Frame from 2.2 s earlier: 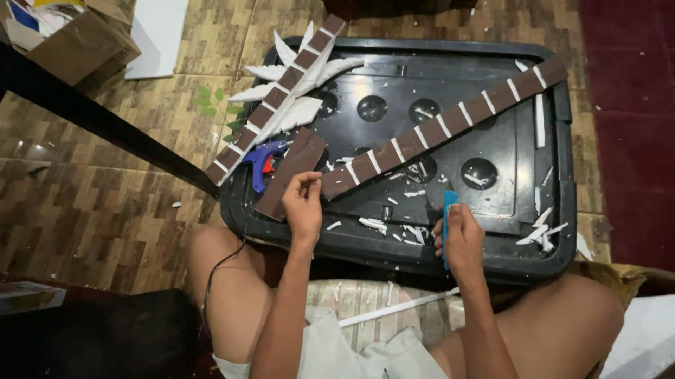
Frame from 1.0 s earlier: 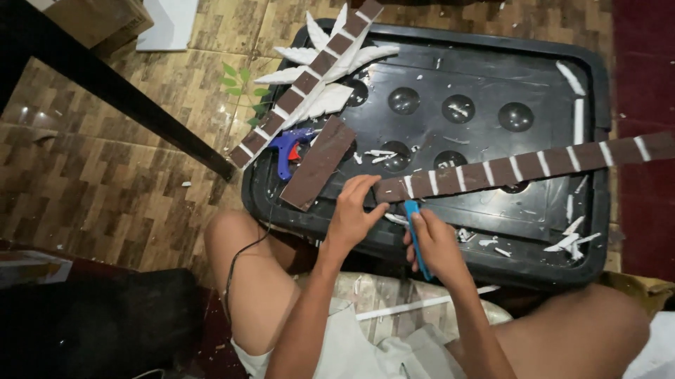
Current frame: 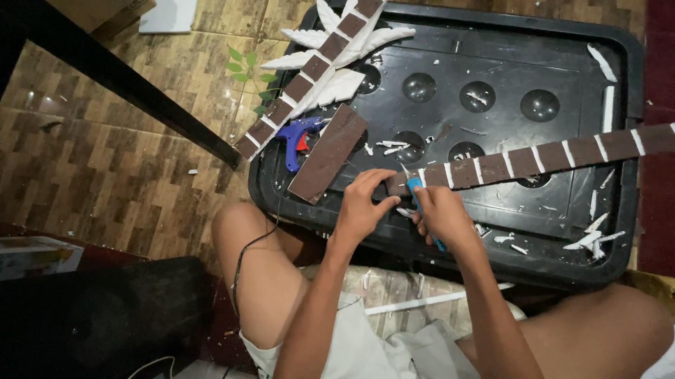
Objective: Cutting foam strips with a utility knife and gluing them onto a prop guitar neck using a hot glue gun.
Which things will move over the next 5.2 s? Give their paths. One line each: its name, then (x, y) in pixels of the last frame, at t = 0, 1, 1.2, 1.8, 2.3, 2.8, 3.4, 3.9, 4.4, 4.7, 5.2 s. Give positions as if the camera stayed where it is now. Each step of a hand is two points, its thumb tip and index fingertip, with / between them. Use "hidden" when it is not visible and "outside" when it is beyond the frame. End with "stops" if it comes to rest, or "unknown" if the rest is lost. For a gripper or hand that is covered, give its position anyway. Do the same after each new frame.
blue utility knife: (420, 198) (423, 201) (424, 203) (425, 214) (427, 224) (446, 221) (421, 217) (418, 210) (414, 207) (411, 206) (411, 201)
left hand: (398, 198)/(395, 171) (401, 197)/(395, 170) (402, 197)/(396, 169) (403, 197)/(397, 173) (403, 197)/(398, 173) (404, 196)/(397, 170) (403, 198)/(396, 172) (402, 198)/(396, 175) (401, 198)/(394, 188) (399, 198)/(390, 192) (400, 196)/(378, 199)
right hand: (416, 186)/(412, 212) (421, 200)/(420, 221) (422, 203)/(424, 230) (423, 216)/(424, 242) (426, 223)/(424, 246) (446, 230)/(440, 246) (415, 225)/(422, 220) (410, 216)/(419, 209) (409, 215)/(415, 214) (405, 215)/(411, 220) (406, 209)/(410, 216)

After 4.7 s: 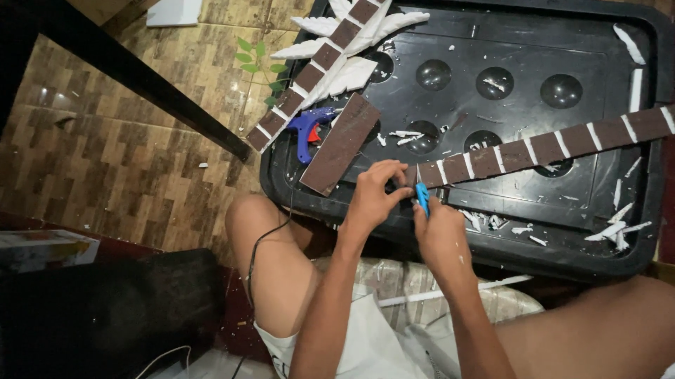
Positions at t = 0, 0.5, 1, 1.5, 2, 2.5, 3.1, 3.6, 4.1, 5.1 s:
blue utility knife: (423, 199) (422, 194) (423, 201) (427, 206) (437, 221) (440, 191) (439, 194) (439, 208) (458, 206) (455, 202)
long brown foam strip with white stripes: (545, 148) (550, 144) (551, 144) (552, 145) (550, 144) (550, 146) (547, 143) (549, 142) (548, 146) (566, 145)
left hand: (411, 191)/(401, 186) (412, 189)/(389, 193) (411, 188)/(388, 192) (415, 188)/(389, 192) (414, 189)/(391, 190) (415, 191)/(394, 189) (414, 187)/(393, 188) (414, 187)/(394, 188) (422, 192)/(413, 175) (421, 188)/(419, 160)
right hand: (417, 208)/(423, 213) (418, 203)/(421, 210) (421, 209)/(423, 213) (425, 213)/(426, 222) (434, 232)/(437, 234) (443, 199)/(434, 212) (442, 201)/(439, 227) (446, 217)/(438, 228) (465, 197)/(448, 212) (464, 199)/(455, 184)

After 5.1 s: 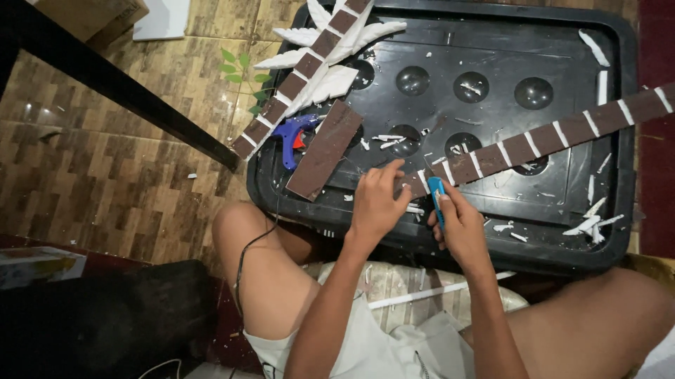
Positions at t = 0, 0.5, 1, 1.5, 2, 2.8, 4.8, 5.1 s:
blue utility knife: (439, 201) (438, 201) (438, 200) (438, 200) (437, 201) (455, 209) hidden hidden
long brown foam strip with white stripes: (538, 142) (536, 140) (535, 136) (529, 135) (527, 128) (523, 117) (329, 58) (329, 60)
left hand: (405, 189)/(402, 162) (404, 184)/(410, 172) (405, 182)/(407, 172) (401, 178)/(407, 174) (404, 187)/(404, 174) (436, 201)/(415, 174) (289, 154)/(246, 125) (380, 235)/(386, 209)
right hand: (447, 198)/(438, 184) (446, 198)/(437, 184) (446, 198)/(439, 185) (448, 197)/(439, 183) (446, 199)/(437, 184) (465, 205)/(453, 192) unknown

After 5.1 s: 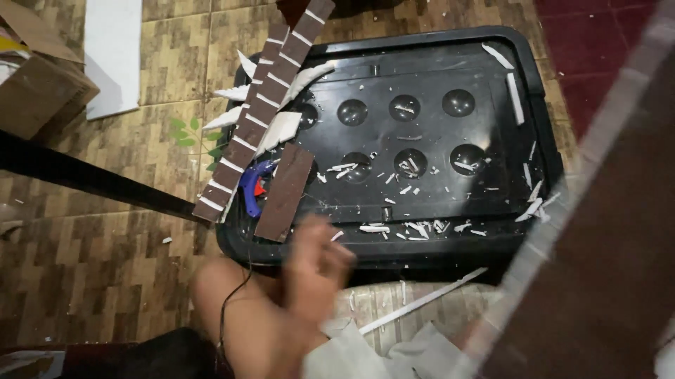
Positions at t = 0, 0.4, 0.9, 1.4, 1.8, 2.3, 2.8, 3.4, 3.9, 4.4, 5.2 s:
blue utility knife: hidden (517, 173) (493, 201) (450, 82) (439, 23) (428, 14) (429, 14) (425, 14) hidden hidden (425, 31)
wide brown foam board: (606, 247) (440, 153) (413, 175) (409, 176) (410, 166) stops
left hand: (335, 260)/(334, 235) (351, 268)/(375, 266) (359, 314)/(353, 309) (418, 138)/(404, 118) (425, 131)/(409, 111) (415, 133)/(402, 109) (410, 138)/(400, 112) (413, 134)/(400, 108) stops
right hand: (617, 202)/(623, 213) (491, 181)/(497, 186) (479, 199)/(472, 202) (443, 96)/(444, 93) (435, 37)/(452, 22) (427, 38)/(432, 33) (429, 34)/(432, 33) (419, 38)/(428, 34) (423, 41)/(445, 28) (435, 31)/(429, 37) (435, 56)/(432, 64)

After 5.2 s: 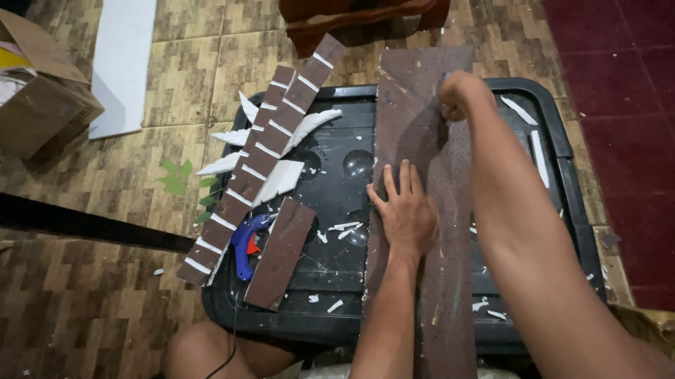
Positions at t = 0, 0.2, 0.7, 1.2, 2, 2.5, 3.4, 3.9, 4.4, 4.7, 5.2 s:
blue utility knife: (445, 77) (449, 83) (453, 94) (453, 110) (451, 134) (449, 150) (457, 177) (457, 182) (453, 185) (452, 198) (449, 220)
left hand: (425, 201)/(413, 168) (424, 202)/(409, 168) (414, 195)/(398, 167) (416, 195)/(419, 171) (413, 192)/(418, 171) (415, 191)/(417, 171) (418, 195)/(424, 168) (424, 205)/(425, 171) stops
right hand: (455, 103)/(451, 111) (454, 107)/(451, 120) (455, 120)/(451, 126) (458, 135)/(457, 140) (449, 158)/(452, 163) (448, 171)/(451, 183) (458, 201)/(459, 207) (457, 209)/(459, 210) (451, 209)/(456, 217) (437, 228)/(452, 222) (436, 245)/(449, 242)

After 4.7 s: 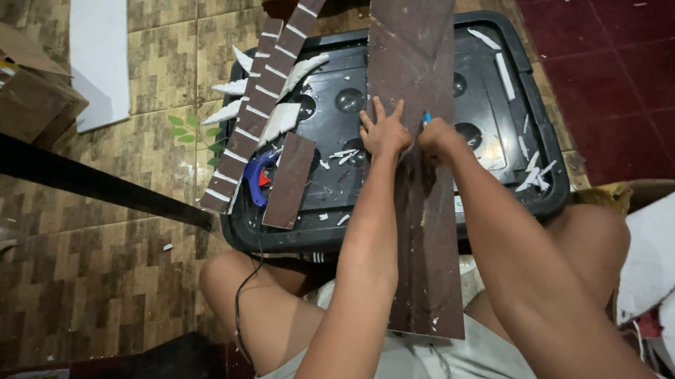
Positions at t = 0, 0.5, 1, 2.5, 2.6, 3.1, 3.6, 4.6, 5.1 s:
blue utility knife: (427, 119) (427, 138) (424, 159) (437, 316) (439, 314) (454, 304) (460, 185) (461, 208) (487, 233)
wide brown foam board: (412, 151) (412, 151) (412, 151) (412, 151) (412, 151) (421, 138) (431, 68) (425, 68) (425, 68)
left hand: (402, 130)/(400, 103) (402, 135)/(402, 101) (400, 126)/(399, 96) (398, 121)/(397, 91) (398, 121)/(396, 89) (408, 99)/(365, 72) (428, 126)/(425, 112) (430, 151)/(424, 134) (427, 152)/(398, 135)
right hand: (418, 146)/(430, 142) (419, 160)/(429, 159) (421, 184)/(424, 185) (433, 344)/(442, 347) (435, 345)/(443, 347) (450, 331)/(458, 333) (460, 204)/(467, 210) (460, 230)/(469, 236) (482, 252)/(491, 256)

